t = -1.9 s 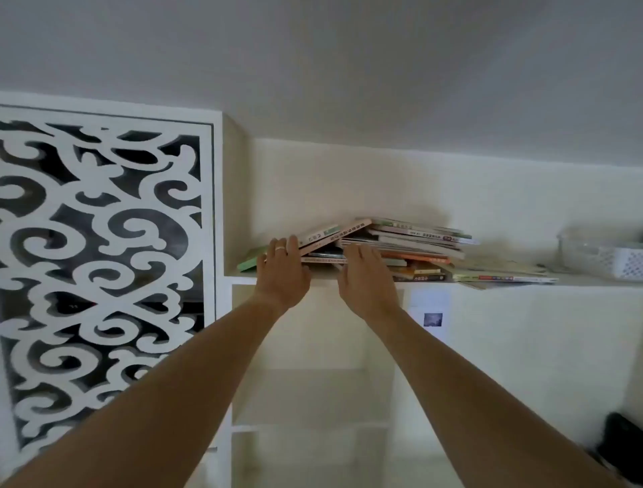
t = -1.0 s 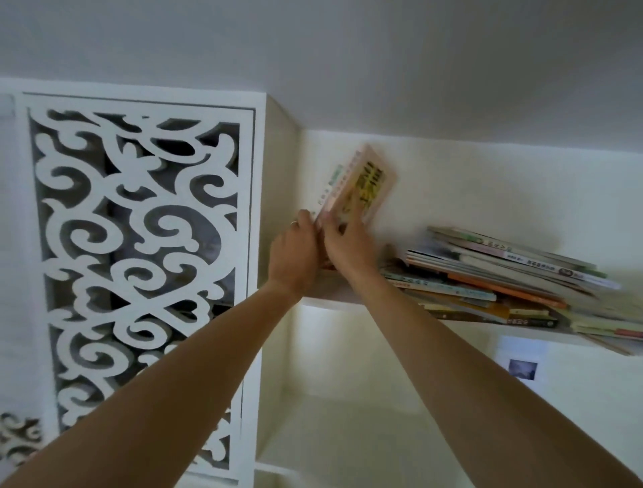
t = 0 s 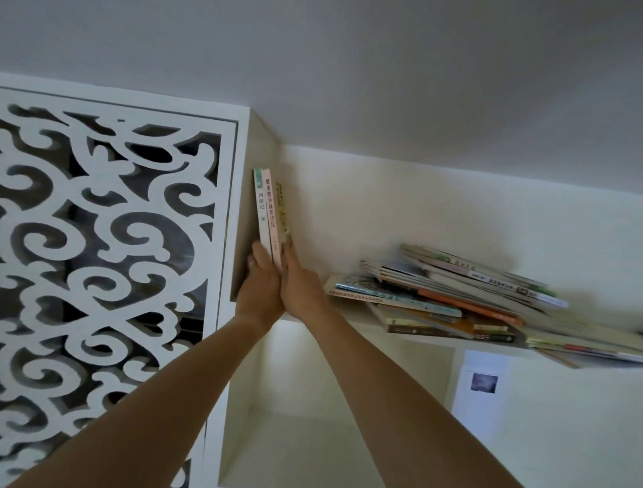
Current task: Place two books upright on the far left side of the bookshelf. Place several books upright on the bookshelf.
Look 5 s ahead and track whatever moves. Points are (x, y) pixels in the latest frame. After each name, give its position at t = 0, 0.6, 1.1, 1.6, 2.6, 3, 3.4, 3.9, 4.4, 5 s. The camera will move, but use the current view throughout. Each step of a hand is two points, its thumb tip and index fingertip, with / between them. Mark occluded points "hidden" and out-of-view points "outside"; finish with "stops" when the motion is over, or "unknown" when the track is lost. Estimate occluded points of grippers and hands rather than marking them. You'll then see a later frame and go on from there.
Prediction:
bunch of lilac, green and pink books: (482, 275) (508, 281) (502, 274) (493, 270) (315, 213) (314, 204) (310, 226) (299, 228) (304, 234) (316, 235)
left hand: (282, 269)/(253, 246) (407, 265)/(400, 277) (401, 258)/(398, 264) (430, 255)/(428, 240) (301, 175)/(296, 195) (309, 197)/(300, 183) (312, 225)/(294, 206) (301, 245)/(301, 212) (304, 247)/(296, 226) (385, 252)/(384, 267)
right hand: (276, 256)/(281, 244) (416, 254)/(446, 257) (431, 255)/(437, 248) (435, 262)/(439, 223) (306, 202)/(307, 199) (287, 229)/(297, 209) (272, 301)/(292, 276) (279, 303)/(296, 259) (297, 290)/(306, 266) (393, 270)/(395, 268)

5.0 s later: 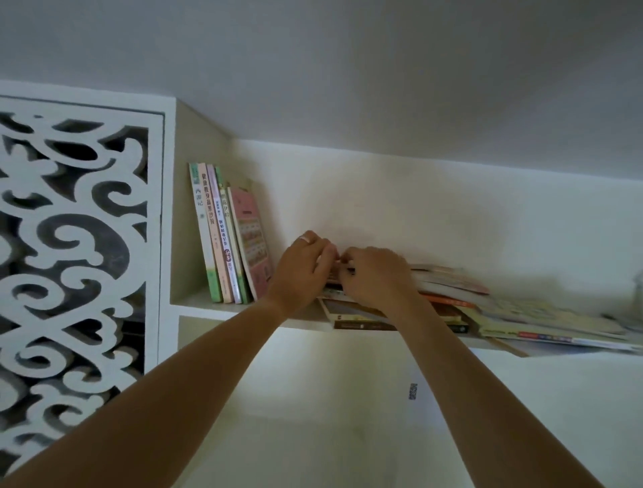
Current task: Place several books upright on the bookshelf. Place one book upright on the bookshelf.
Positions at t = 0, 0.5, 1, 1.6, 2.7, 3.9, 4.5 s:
thin orange cartoon book: (367, 264) (288, 230) (250, 221) (248, 233) (249, 227) hidden hidden
white and orange paperback: (427, 281) (427, 281) (427, 281) (427, 281) (321, 261) (252, 222) (232, 209)
bunch of thin booklets with blue cover: (375, 276) (375, 276) (375, 276) (375, 276) (375, 276) (396, 276) (376, 273)
left hand: (331, 246)/(334, 261) (274, 244)/(272, 240) (250, 242)/(246, 231) (280, 276)/(263, 246) (273, 222)/(292, 236) (282, 271)/(279, 266) (299, 267)/(298, 257)
right hand: (339, 264)/(344, 262) (295, 246)/(313, 200) (263, 262)/(266, 234) (254, 241)/(259, 249) (283, 250)/(268, 229) (313, 289)/(323, 254) (319, 284)/(315, 257)

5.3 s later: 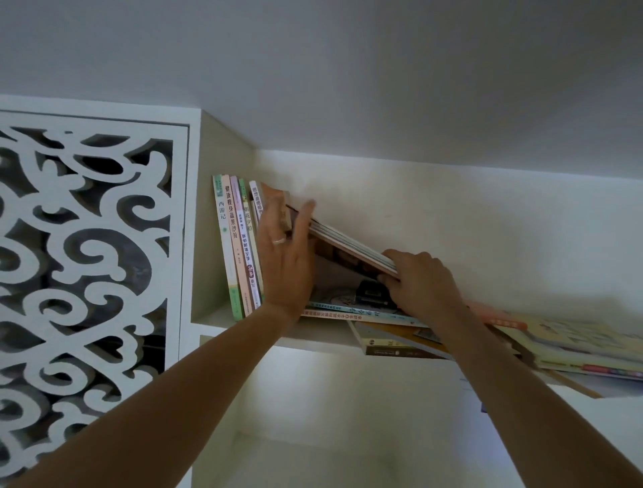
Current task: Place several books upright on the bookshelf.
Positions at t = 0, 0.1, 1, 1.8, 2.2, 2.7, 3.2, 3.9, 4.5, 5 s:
bunch of thin booklets with blue cover: (352, 250) (343, 235) (284, 219) (280, 229) (279, 213) (289, 243) (279, 237) stops
bunch of books with orange-black cover: (382, 312) (382, 312) (367, 309) (402, 307) (404, 304) (412, 295) (384, 289) (309, 218) (307, 252) (309, 253)
left hand: (315, 236)/(303, 209) (310, 221)/(297, 213) (290, 218)/(267, 174) (304, 272)/(302, 269) (304, 254)/(305, 256) (337, 283)/(323, 282) (347, 282)/(337, 278) (326, 219)/(289, 173) (326, 262)/(318, 259) (329, 266)/(317, 261)
right hand: (380, 272)/(377, 257) (372, 261)/(370, 245) (304, 320)/(305, 278) (338, 328)/(344, 294) (346, 308)/(346, 285) (365, 284)/(369, 274) (391, 306)/(403, 286) (300, 259)/(314, 234) (312, 326)/(313, 280) (315, 330)/(323, 283)

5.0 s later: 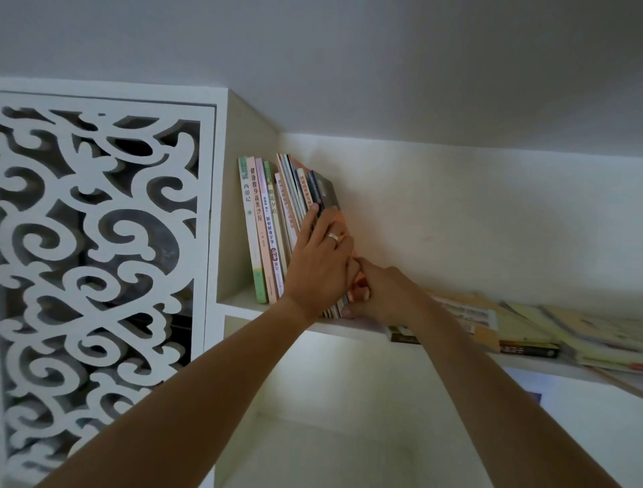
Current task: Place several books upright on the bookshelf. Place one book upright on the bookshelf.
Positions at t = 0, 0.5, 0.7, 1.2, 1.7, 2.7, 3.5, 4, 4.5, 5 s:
yellow-orange storybook: (462, 316) (436, 325) (464, 340) (411, 229) (358, 231) (349, 239) (328, 199) hidden hidden hidden
pair of brown and cream books: (499, 340) (499, 340) (499, 340) (499, 340) (499, 340) (475, 313) (351, 225) (348, 235) (344, 237) (353, 239)
left hand: (354, 251)/(341, 245) (395, 301)/(408, 289) (409, 320)/(430, 307) (340, 188)/(338, 192) (350, 201)/(341, 187) (363, 275)/(357, 259) (350, 255)/(333, 216) (355, 265)/(357, 224) (351, 267)/(347, 226) (402, 295)/(396, 283)
right hand: (338, 315)/(347, 268) (386, 342)/(394, 311) (456, 361)/(435, 312) (410, 281)/(407, 263) (335, 278)/(350, 262) (455, 327)/(449, 312) (353, 219)/(346, 223) (361, 238)/(358, 245) (354, 238)/(354, 250) (410, 296)/(398, 292)

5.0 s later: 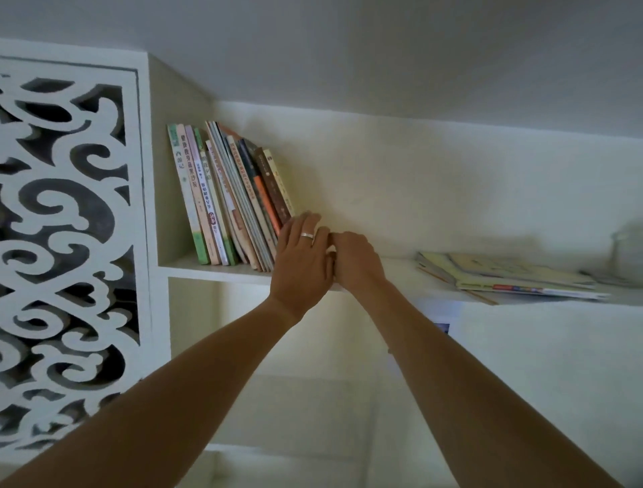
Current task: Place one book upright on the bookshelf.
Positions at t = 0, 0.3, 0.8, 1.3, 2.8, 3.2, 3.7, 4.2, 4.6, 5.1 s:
yellow book with multicolored spine: (522, 279) (522, 279) (527, 274) (467, 283) (324, 197) (309, 192) (289, 191) (282, 193) stops
thin white illustrated magazines: (512, 298) (512, 298) (512, 298) (512, 298) (512, 298) (512, 298) (512, 298) (440, 282) (366, 186) (310, 205)
left hand: (326, 247)/(323, 238) (428, 262)/(425, 235) (475, 282)/(479, 249) (384, 270)/(394, 259) (358, 197)/(325, 180) (322, 203)/(302, 179) (315, 220)/(315, 208) (355, 243)/(343, 248) (338, 226)/(329, 204) (302, 214)/(281, 182)
right hand: (335, 248)/(326, 246) (426, 253)/(436, 253) (473, 265)/(481, 273) (381, 265)/(383, 259) (330, 201)/(330, 192) (313, 266)/(318, 223) (299, 277)/(310, 233) (407, 294)/(411, 276) (378, 190)/(377, 182) (302, 194)/(293, 176)

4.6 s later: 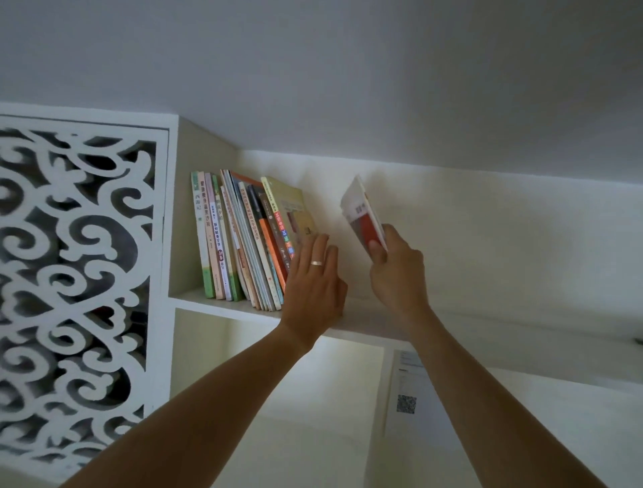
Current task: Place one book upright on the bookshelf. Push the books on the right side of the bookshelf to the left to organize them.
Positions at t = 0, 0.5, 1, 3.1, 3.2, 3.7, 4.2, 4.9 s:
bunch of books with orange-black cover: (269, 244) (269, 244) (269, 244) (269, 244) (269, 244) (269, 244) (262, 238) (251, 229)
yellow book with multicolored spine: (290, 231) (290, 231) (285, 233) (304, 227) (298, 229) (272, 243) (242, 232) (158, 228)
thin white illustrated magazines: (370, 231) (303, 245) (306, 231) (316, 242) (312, 240) (299, 238) (273, 239) (264, 255)
left hand: (337, 270)/(330, 248) (302, 256)/(284, 225) (304, 251)/(283, 222) (303, 252)/(288, 218) (295, 254)/(284, 221) (249, 262)/(241, 219) (203, 247)/(199, 204) (115, 249)/(111, 201)
right hand: (374, 237)/(377, 228) (298, 238)/(294, 220) (309, 248)/(315, 263) (315, 281)/(323, 255) (309, 278)/(321, 255) (316, 280)/(334, 269) (281, 284)/(318, 248) (181, 265)/(259, 225)

